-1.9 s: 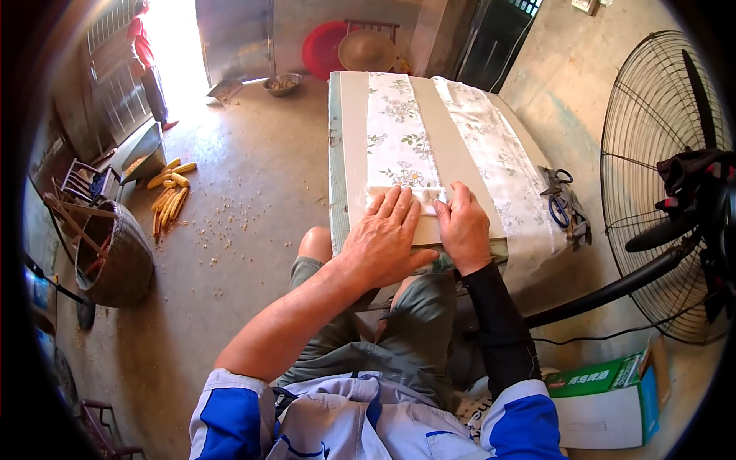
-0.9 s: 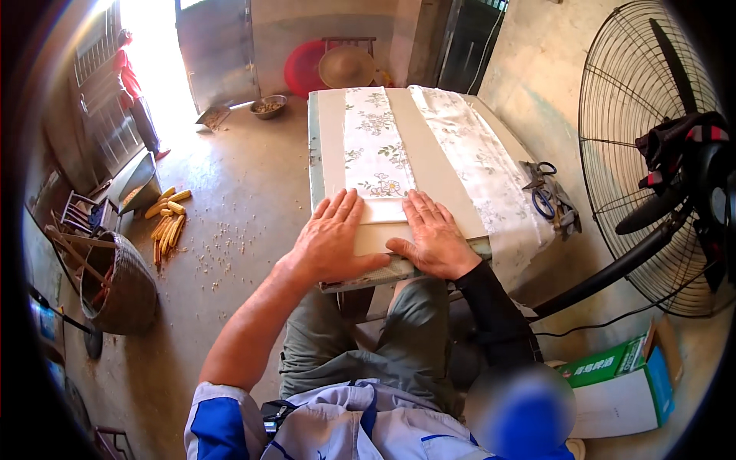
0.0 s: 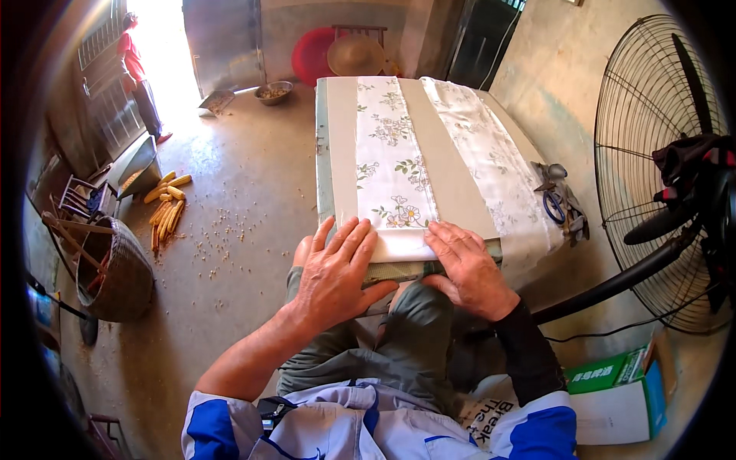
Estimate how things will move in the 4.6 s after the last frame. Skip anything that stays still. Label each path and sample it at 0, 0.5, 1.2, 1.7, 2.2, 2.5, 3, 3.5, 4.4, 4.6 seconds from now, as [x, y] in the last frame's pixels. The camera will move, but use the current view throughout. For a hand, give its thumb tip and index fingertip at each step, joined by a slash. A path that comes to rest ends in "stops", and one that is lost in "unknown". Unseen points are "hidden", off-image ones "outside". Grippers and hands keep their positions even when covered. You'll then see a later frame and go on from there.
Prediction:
white floral fabric strip: [392, 170] [393, 171] [393, 169] [392, 162] [391, 161] [392, 161] [392, 157] stops
left hand: [389, 285]/[373, 233] [381, 268]/[371, 232] [372, 249]/[371, 231] [367, 227]/[367, 206] [370, 227]/[362, 188] [371, 220]/[359, 183] [369, 218]/[358, 188] [416, 249]/[408, 202] [407, 257]/[391, 200] [396, 267]/[374, 200]
right hand: [431, 281]/[431, 237] [442, 255]/[437, 235] [445, 242]/[443, 212] [441, 225]/[447, 199] [436, 219]/[450, 193] [434, 216]/[452, 192] [435, 214]/[454, 191] [433, 213]/[450, 194] [402, 257]/[423, 201] [403, 260]/[425, 202]

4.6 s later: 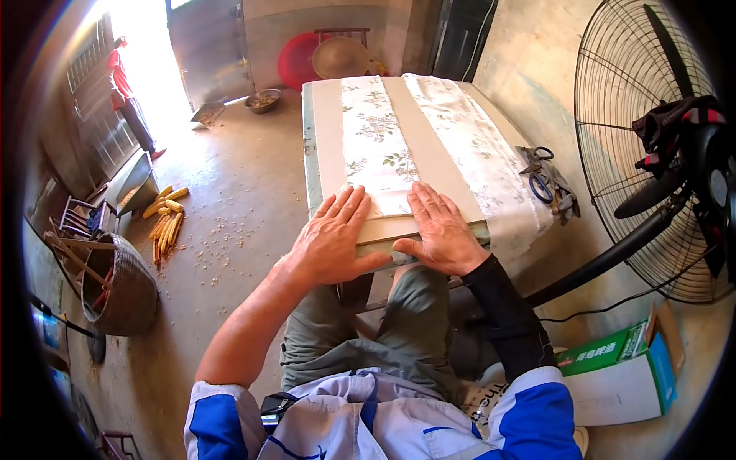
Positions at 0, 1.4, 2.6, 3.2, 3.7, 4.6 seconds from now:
left hand: [387, 256]/[361, 195] [385, 232]/[370, 195] [355, 216]/[355, 196] [358, 205]/[349, 175] [362, 205]/[359, 195] [355, 206]/[349, 203]
right hand: [393, 250]/[411, 193] [417, 215]/[415, 206] [428, 215]/[429, 191] [422, 204]/[437, 179] [421, 203]/[437, 176] [381, 249]/[408, 190]

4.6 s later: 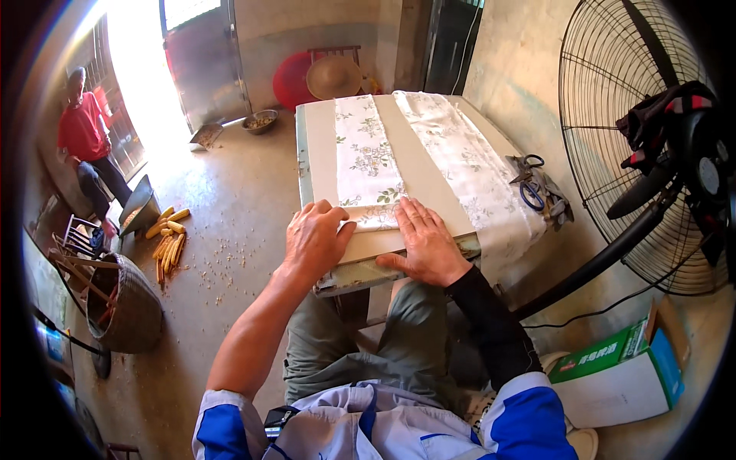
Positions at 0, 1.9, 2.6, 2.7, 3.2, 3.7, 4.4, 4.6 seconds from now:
left hand: [349, 224]/[344, 221] [388, 259]/[362, 212] [363, 231]/[364, 222] [365, 235]/[367, 225] [354, 230]/[354, 216] [352, 217]/[343, 193] [353, 213]/[350, 192] [354, 214]/[353, 208]
right hand: [376, 264]/[401, 205] [395, 237]/[400, 200] [406, 228]/[401, 212] [412, 230]/[405, 214] [416, 220]/[415, 197] [409, 210]/[422, 185] [403, 205]/[423, 185] [405, 204]/[424, 186]

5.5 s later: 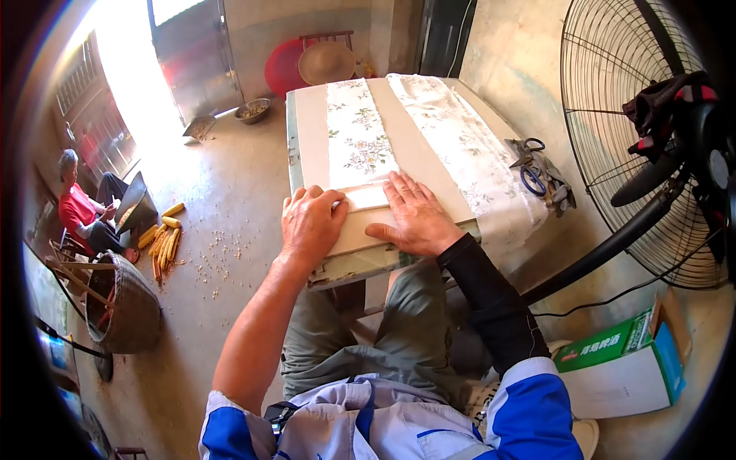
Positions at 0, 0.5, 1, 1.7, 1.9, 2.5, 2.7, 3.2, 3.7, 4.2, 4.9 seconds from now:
white floral fabric strip: [359, 146] [357, 144] [355, 145] [362, 166] [361, 166] [358, 159] [360, 157] [360, 155] [358, 151] [361, 146] [362, 146]
left hand: [343, 205]/[339, 201] [411, 222]/[394, 190] [384, 239]/[354, 191] [366, 255]/[360, 225] [363, 255]/[358, 224] [346, 224]/[341, 203] [347, 216]/[338, 191] [347, 211]/[333, 186] [348, 210]/[344, 190] [346, 213]/[343, 201] [406, 236]/[401, 201]
right hand: [366, 231]/[389, 181] [390, 229]/[389, 186] [376, 231]/[392, 184] [412, 244]/[403, 217] [419, 241]/[405, 215] [414, 216]/[414, 189] [412, 210]/[419, 184] [409, 207]/[426, 178] [409, 205]/[426, 176] [334, 254]/[352, 195] [376, 245]/[382, 197]

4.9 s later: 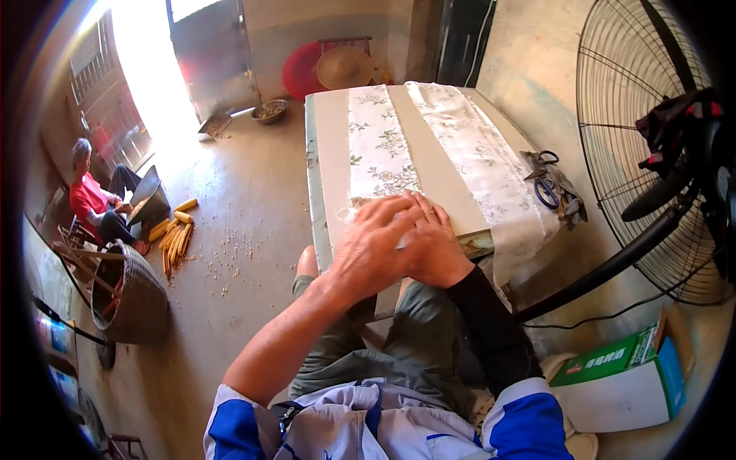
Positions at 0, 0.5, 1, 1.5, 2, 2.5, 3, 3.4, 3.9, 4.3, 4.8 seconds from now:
white floral fabric strip: [381, 154] [378, 155] [380, 169] [380, 172] [378, 168] [378, 163] stops
left hand: [421, 244]/[417, 210] [411, 237]/[386, 198] [398, 271]/[388, 231] [383, 260]/[383, 227] [362, 240]/[363, 218] [362, 229]/[356, 202] [363, 222]/[351, 193] [365, 219]/[353, 189] [363, 221]/[360, 211] [361, 221]/[356, 213] [428, 243]/[410, 203]
right hand: [390, 252]/[398, 205] [385, 251]/[402, 202] [416, 264]/[409, 233] [432, 250]/[422, 227] [431, 234]/[428, 212] [426, 222]/[433, 198] [425, 217]/[437, 192] [423, 214]/[438, 191] [362, 243]/[377, 203] [376, 261]/[403, 202] [396, 254]/[409, 203]

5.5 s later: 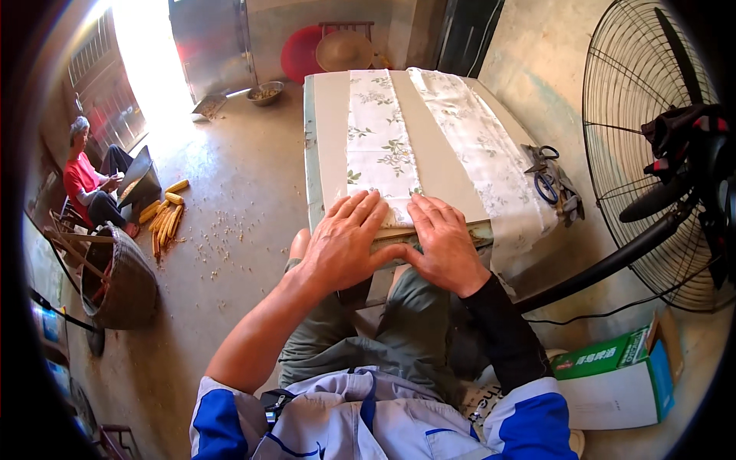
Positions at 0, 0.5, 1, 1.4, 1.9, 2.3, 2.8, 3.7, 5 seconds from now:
left hand: [396, 248]/[380, 202] [388, 250]/[383, 212] [372, 231]/[379, 210] [358, 213]/[357, 190] [358, 199]/[348, 166] [360, 199]/[356, 166] [363, 200]/[364, 193] [326, 224]/[328, 210] [575, 455]/[609, 386]
right hand: [395, 248]/[413, 203] [423, 239]/[418, 211] [428, 225]/[422, 198] [424, 209]/[431, 184] [421, 201]/[439, 175] [419, 197]/[439, 172] [399, 198]/[421, 170] [378, 239]/[408, 184] unknown

